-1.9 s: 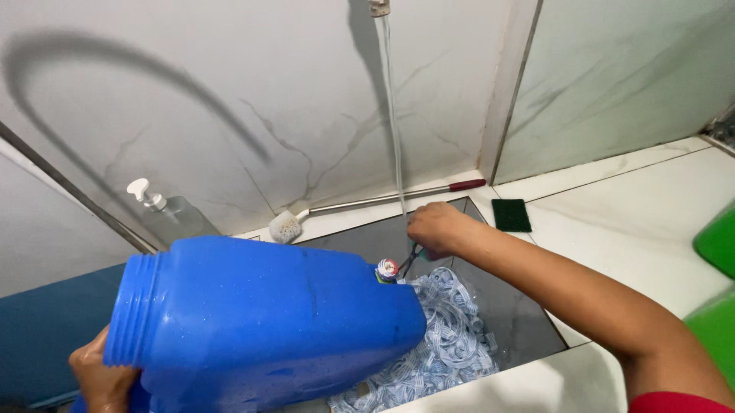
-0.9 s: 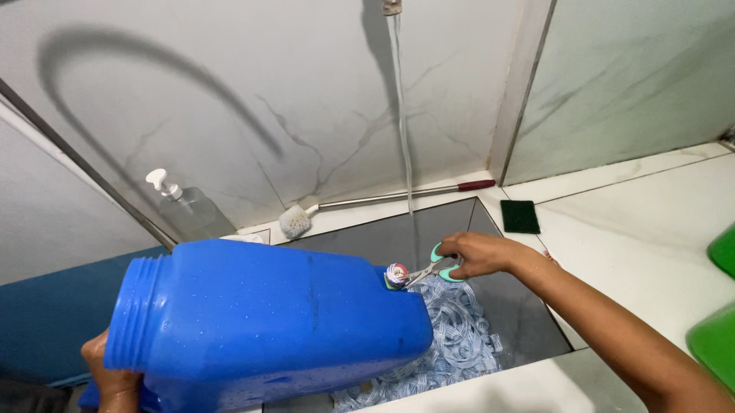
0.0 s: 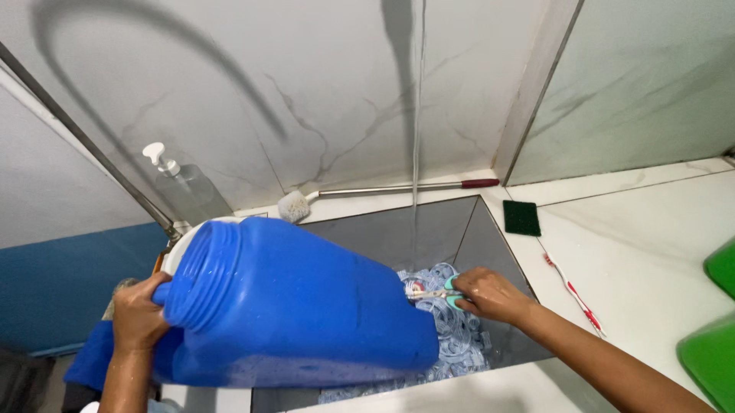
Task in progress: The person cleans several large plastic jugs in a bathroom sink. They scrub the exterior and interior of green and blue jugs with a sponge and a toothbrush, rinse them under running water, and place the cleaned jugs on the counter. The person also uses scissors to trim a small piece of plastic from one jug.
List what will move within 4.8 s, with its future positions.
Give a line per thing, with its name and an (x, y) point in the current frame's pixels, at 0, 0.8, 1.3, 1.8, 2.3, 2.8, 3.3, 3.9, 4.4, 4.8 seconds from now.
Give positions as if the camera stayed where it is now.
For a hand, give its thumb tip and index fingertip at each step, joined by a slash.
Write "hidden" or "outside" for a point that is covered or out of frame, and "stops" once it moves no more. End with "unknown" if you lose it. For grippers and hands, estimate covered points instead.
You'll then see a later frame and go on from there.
large blue plastic jug: (296, 307) (295, 310) (299, 314) (293, 307) (298, 308) (306, 316) (301, 320) (291, 326) (288, 331) (303, 336)
scissors with teal handles: (442, 294) (439, 305) (412, 301) (415, 289) (409, 276) (412, 288) (433, 290) (430, 269) (409, 251) (359, 243)
small printed plastic seal: (413, 287) (412, 293) (410, 286) (408, 280) (408, 268) (413, 276) (418, 284) (408, 271) (408, 271) (387, 266)
left hand: (187, 289)/(174, 282) (189, 290)/(175, 281) (191, 289)/(180, 282) (170, 294)/(161, 290) (186, 305)/(169, 297) (198, 307)/(182, 298) (181, 309)/(174, 300) (166, 340)/(157, 342) (165, 354)/(155, 345) (174, 356)/(158, 344)
right hand: (459, 304)/(459, 290) (443, 315)/(464, 317) (426, 301)/(416, 289) (429, 295)/(412, 278) (420, 280)/(418, 272) (419, 294)/(418, 287) (430, 301)/(423, 292) (418, 278)/(420, 274) (409, 261)/(408, 261) (360, 253)/(361, 251)

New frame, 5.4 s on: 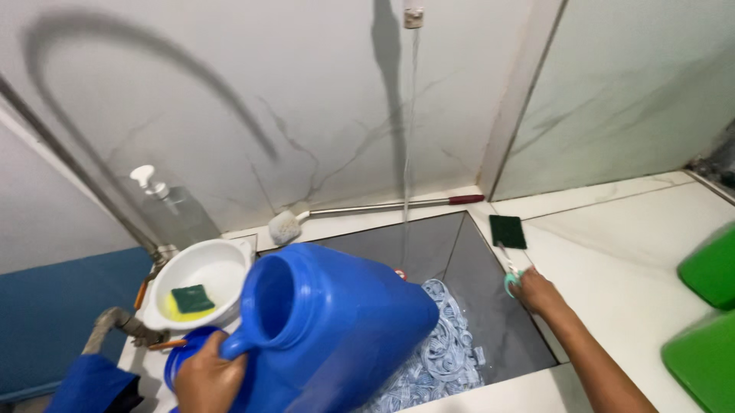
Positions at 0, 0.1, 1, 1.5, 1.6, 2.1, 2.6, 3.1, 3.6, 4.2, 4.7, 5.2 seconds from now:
large blue plastic jug: (327, 327) (346, 323) (405, 298) (397, 296) (400, 304) (404, 302) (405, 308) (415, 307) (424, 309) (426, 310) (429, 312) (404, 317)
scissors with teal handles: (511, 275) (526, 287) (525, 281) (533, 294) stops
red and white toothbrush: (567, 306) (567, 306) (517, 241) (410, 252) (408, 258) (456, 237) (441, 270) (453, 241) (466, 249) (481, 258) (475, 268) (469, 279)
left hand: (245, 348)/(233, 336) (286, 332)/(272, 327) (401, 265)/(386, 259) (400, 271)/(386, 264) (398, 271)/(385, 264) (408, 284)/(396, 282) (406, 286)/(401, 281) (420, 292)/(421, 290) (429, 293)/(431, 292) (431, 296)/(433, 294) (431, 300)/(432, 297) (396, 312)/(394, 304)
right hand: (505, 281)/(522, 280) (528, 290)/(541, 282) (533, 285)/(532, 266) (431, 285)/(422, 261) (432, 290)/(422, 267) (468, 255)/(465, 250) (469, 261)/(460, 262) (476, 249)/(478, 250) (488, 292)/(497, 288) (498, 256)/(496, 252) (502, 269)/(503, 268) (477, 281)/(486, 296)

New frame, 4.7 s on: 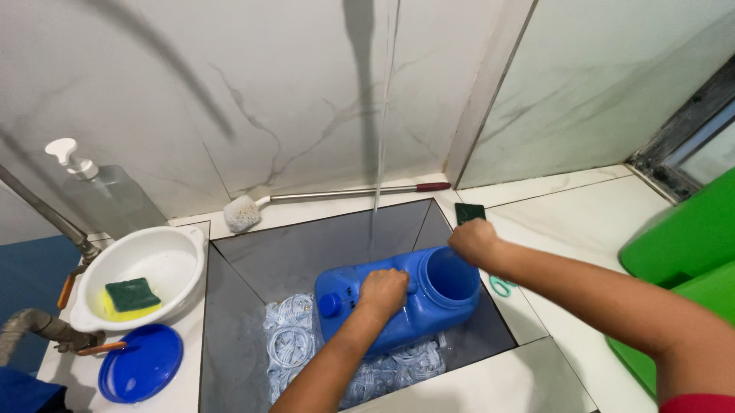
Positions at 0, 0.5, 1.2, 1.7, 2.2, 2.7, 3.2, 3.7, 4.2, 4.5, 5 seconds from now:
large blue plastic jug: (396, 301) (371, 306) (232, 321) (195, 307) (200, 309) (200, 308) (317, 295) (368, 280) (369, 277) (351, 293) (369, 232)
red and white toothbrush: (442, 254) (432, 267) (376, 266) (354, 263) (355, 270) (384, 297) (487, 222) (500, 253) stops
left hand: (398, 288)/(399, 285) (363, 301)/(361, 293) (70, 323)/(51, 298) (32, 317)/(24, 320) (31, 314)/(26, 306) (41, 315)/(40, 295) (259, 308)/(244, 294) (367, 247)/(352, 244) (365, 254)/(361, 264) (257, 316)/(268, 324) (169, 191)/(198, 190)
right hand: (468, 257)/(469, 256) (444, 268)/(453, 283) (392, 282)/(379, 268) (366, 279)/(358, 271) (363, 279)/(354, 275) (387, 301)/(378, 298) (486, 233)/(485, 220) (368, 181)/(362, 191) (364, 265)/(361, 234) (351, 280)/(347, 243) (443, 199)/(426, 195)

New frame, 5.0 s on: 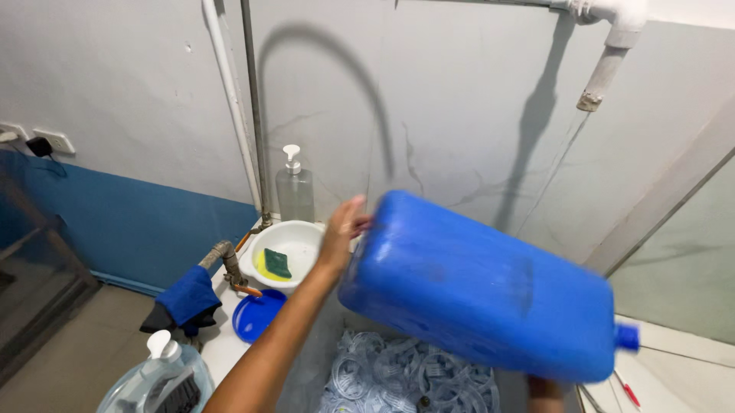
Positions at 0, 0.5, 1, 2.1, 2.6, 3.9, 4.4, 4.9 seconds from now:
large blue plastic jug: (482, 287) (499, 307) (443, 352) (425, 348) (394, 346) (396, 352) (393, 356) (406, 339)
yellow and green sponge: (276, 264) (276, 264) (276, 264) (276, 264) (292, 274) (404, 372) (398, 358) (424, 333)
left hand: (356, 203)/(367, 208) (629, 271)/(592, 237) (388, 264)/(375, 262) (416, 327)/(405, 318) (363, 361)/(350, 355) (344, 330)/(337, 331) (339, 332)/(329, 342) (358, 312)/(356, 326)
right hand: (569, 280)/(551, 271) (524, 300)/(513, 285) (527, 319)/(539, 298) (448, 273)/(445, 278) (296, 276)/(301, 254) (398, 376)/(405, 353) (389, 381)/(395, 359) (413, 348)/(425, 329)

